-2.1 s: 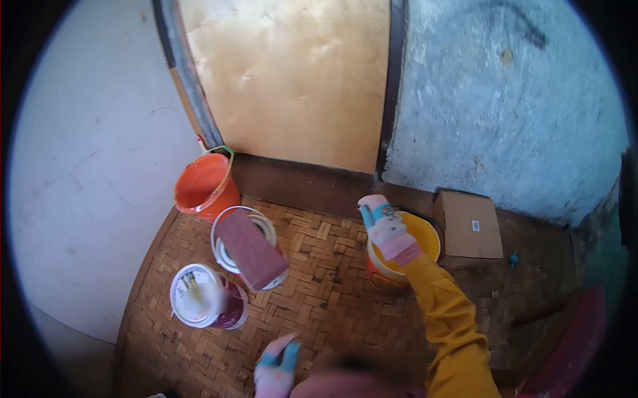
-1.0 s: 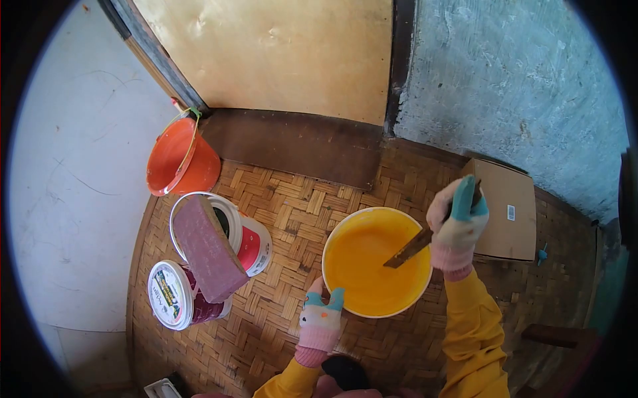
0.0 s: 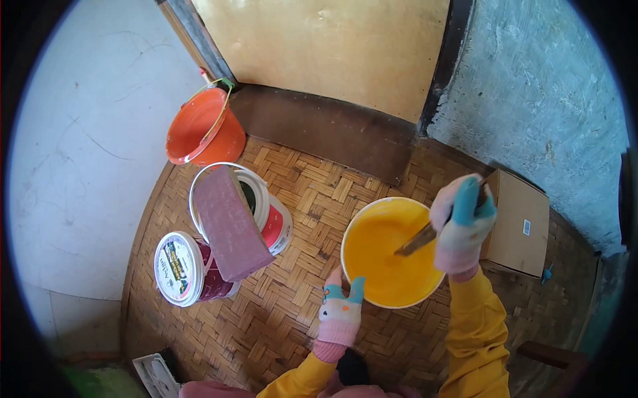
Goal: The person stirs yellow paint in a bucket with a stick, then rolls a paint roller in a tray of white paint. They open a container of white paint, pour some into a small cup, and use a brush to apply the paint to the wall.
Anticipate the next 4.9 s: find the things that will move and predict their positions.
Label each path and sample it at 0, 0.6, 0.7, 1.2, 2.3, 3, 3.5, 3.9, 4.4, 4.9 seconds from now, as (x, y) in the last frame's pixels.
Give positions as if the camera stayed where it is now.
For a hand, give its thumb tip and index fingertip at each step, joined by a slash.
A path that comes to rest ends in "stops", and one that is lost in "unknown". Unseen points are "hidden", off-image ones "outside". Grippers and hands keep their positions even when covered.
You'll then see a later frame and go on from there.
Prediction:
bucket of yellow paint: (393, 253) (389, 254) (389, 254) (379, 267) (324, 263) (210, 384) (210, 384) (210, 384) hidden hidden
dark wooden stirring stick: (435, 229) (422, 234) (431, 229) (435, 227) (392, 233) (310, 312) (230, 369) (230, 369) hidden hidden
white-coated stirring stick: hidden hidden (160, 384) (160, 384) (160, 384) (160, 384) (153, 383) (148, 378) (153, 387) (155, 394)
left hand: (360, 280)/(347, 268) (363, 291)/(346, 277) (364, 292)/(349, 278) (356, 298)/(333, 289) (302, 292)/(286, 282) outside outside outside outside outside
right hand: (454, 184)/(449, 195) (461, 186)/(440, 210) (483, 180)/(459, 201) (452, 209)/(441, 213) (383, 223)/(379, 222) (142, 354)/(141, 342) (171, 394)/(168, 386) (164, 385)/(164, 381) (159, 389)/(157, 382) (161, 394)/(160, 387)

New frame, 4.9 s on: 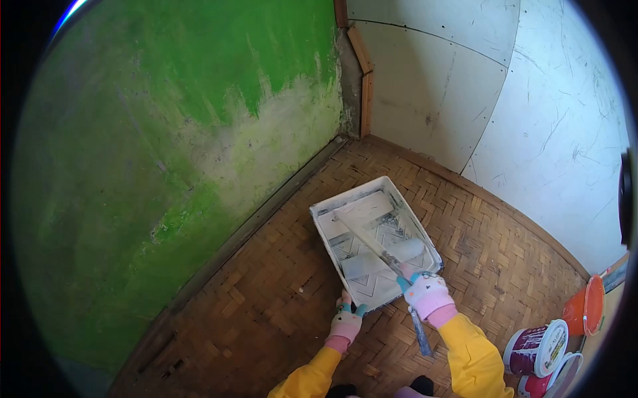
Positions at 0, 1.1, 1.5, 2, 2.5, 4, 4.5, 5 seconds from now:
white-coated stirring stick: (373, 245) (407, 231) (401, 234) (413, 237) (408, 230) (369, 243) (376, 251) (374, 257)
right hand: (404, 286)/(406, 275) (432, 268)/(436, 262) (429, 271)/(433, 264) (443, 272)/(446, 266) (435, 269)/(439, 263) (407, 282)/(411, 277) (411, 285)/(415, 277) (410, 286)/(414, 277)

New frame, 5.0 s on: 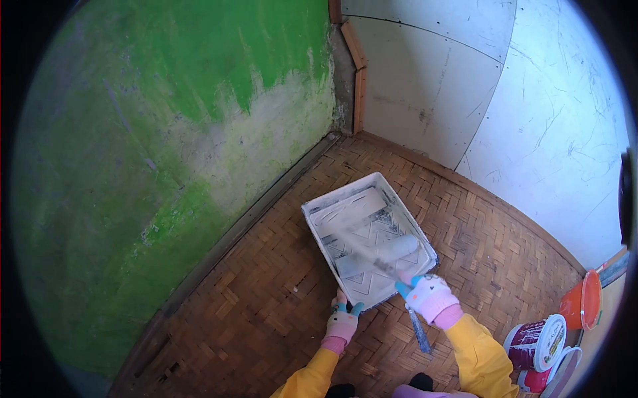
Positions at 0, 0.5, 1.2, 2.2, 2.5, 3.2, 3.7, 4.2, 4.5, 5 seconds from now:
white-coated stirring stick: (369, 255) (379, 241) (367, 255) (380, 246) (399, 235) (410, 230) (408, 232) (379, 245) (384, 247) (423, 282)
right hand: (406, 283)/(410, 274) (412, 280)/(414, 272) (405, 284)/(407, 277) (421, 277)/(425, 272) (429, 270)/(432, 263) (436, 267)/(438, 261) (436, 265)/(438, 259) (417, 275)/(419, 266) (424, 282)/(426, 269) (458, 321)/(444, 334)

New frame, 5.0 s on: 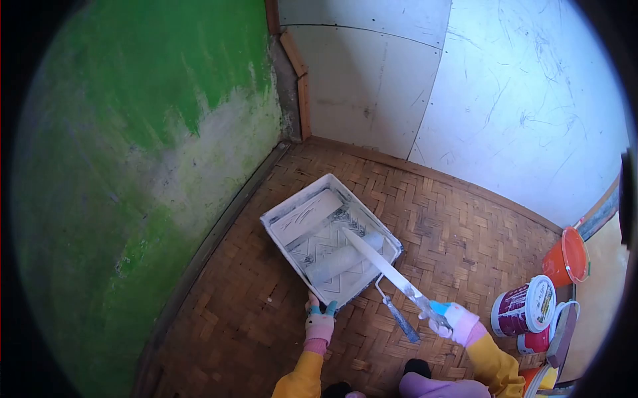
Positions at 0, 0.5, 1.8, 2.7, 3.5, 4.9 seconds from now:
paint tray: (330, 242) (318, 227) stops
white-coated stirring stick: (389, 271) (387, 254) (351, 238) (358, 218) (365, 235) (383, 234)
paint roller: (345, 261) (346, 261) (340, 257) (310, 217) (330, 240) (330, 239)
left hand: (334, 303)/(310, 290) (397, 307)/(396, 309) (390, 303)/(398, 309) (355, 252)/(363, 256) (379, 276)/(387, 284) (374, 281)/(383, 286)
right hand: (433, 302)/(422, 317) (424, 304)/(420, 297) (389, 271)/(391, 258) (403, 257)/(403, 244) (411, 285)/(411, 268) (426, 289)/(430, 278)

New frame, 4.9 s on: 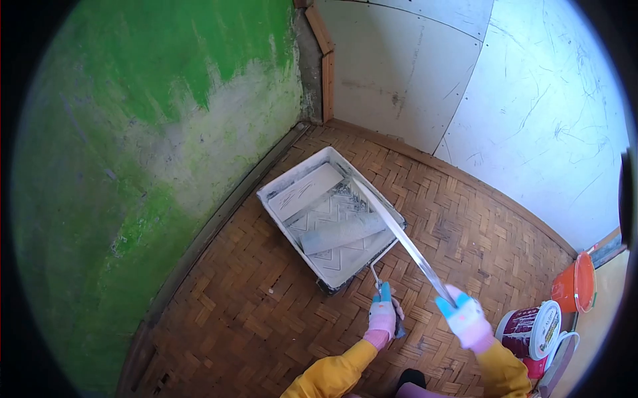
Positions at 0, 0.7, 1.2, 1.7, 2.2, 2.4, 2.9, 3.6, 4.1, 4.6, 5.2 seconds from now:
white-coated stirring stick: (402, 237) (357, 233) (305, 226) (284, 227) (267, 231) (271, 227) (271, 228) (292, 224) (303, 218) (333, 227) (328, 243)
paint roller: (343, 234) (344, 235) (348, 232) (322, 203) (303, 188) (303, 189) (300, 184) (342, 231) (348, 230) stops
left hand: (385, 285)/(393, 290) (392, 303)/(379, 297) (349, 290)/(343, 292) (331, 277)/(315, 284) (319, 279)/(306, 280) (319, 278)/(308, 280) (318, 278)/(306, 280) (326, 280)/(311, 277) (314, 267)/(310, 266) (332, 253)/(334, 263) (324, 267)/(330, 265)
right hand: (440, 304)/(445, 292) (392, 294)/(398, 285) (381, 317)/(393, 297) (379, 263)/(382, 246) (356, 233)/(356, 220) (352, 233)/(352, 217) (349, 235)/(350, 220) (390, 309)/(396, 286) (489, 330)/(501, 305) unknown

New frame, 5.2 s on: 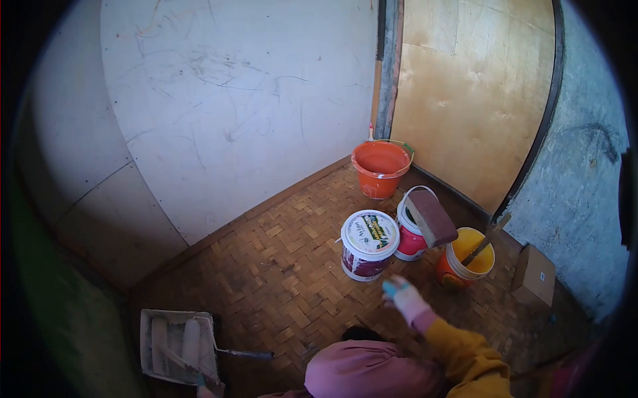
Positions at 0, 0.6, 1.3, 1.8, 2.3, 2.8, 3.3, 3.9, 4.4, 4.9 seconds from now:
purple and white paint bucket: (367, 251) (368, 249) (325, 249) (264, 241) (270, 239) stops
white printed bucket lid: (370, 234) (369, 233) (325, 236) (267, 227) (266, 220) (266, 221) (265, 220) (262, 225) (308, 286) (294, 288)
left hand: (199, 377)/(204, 373) (299, 273)/(286, 270) (303, 226)/(295, 237) (241, 233)/(239, 244) (245, 233)/(241, 231) (243, 228)/(240, 229) (247, 232)/(239, 228) (233, 236)/(234, 233) (297, 298)/(288, 293) (290, 304)/(290, 305)
right hand: (387, 287)/(391, 277) (385, 239)/(384, 238) (347, 252)/(347, 242) (290, 221)/(294, 217) (288, 212)/(286, 205) (271, 205)/(274, 203) (277, 202)/(274, 201) (285, 225)/(277, 213) (332, 296)/(329, 298) (274, 278)/(274, 273)

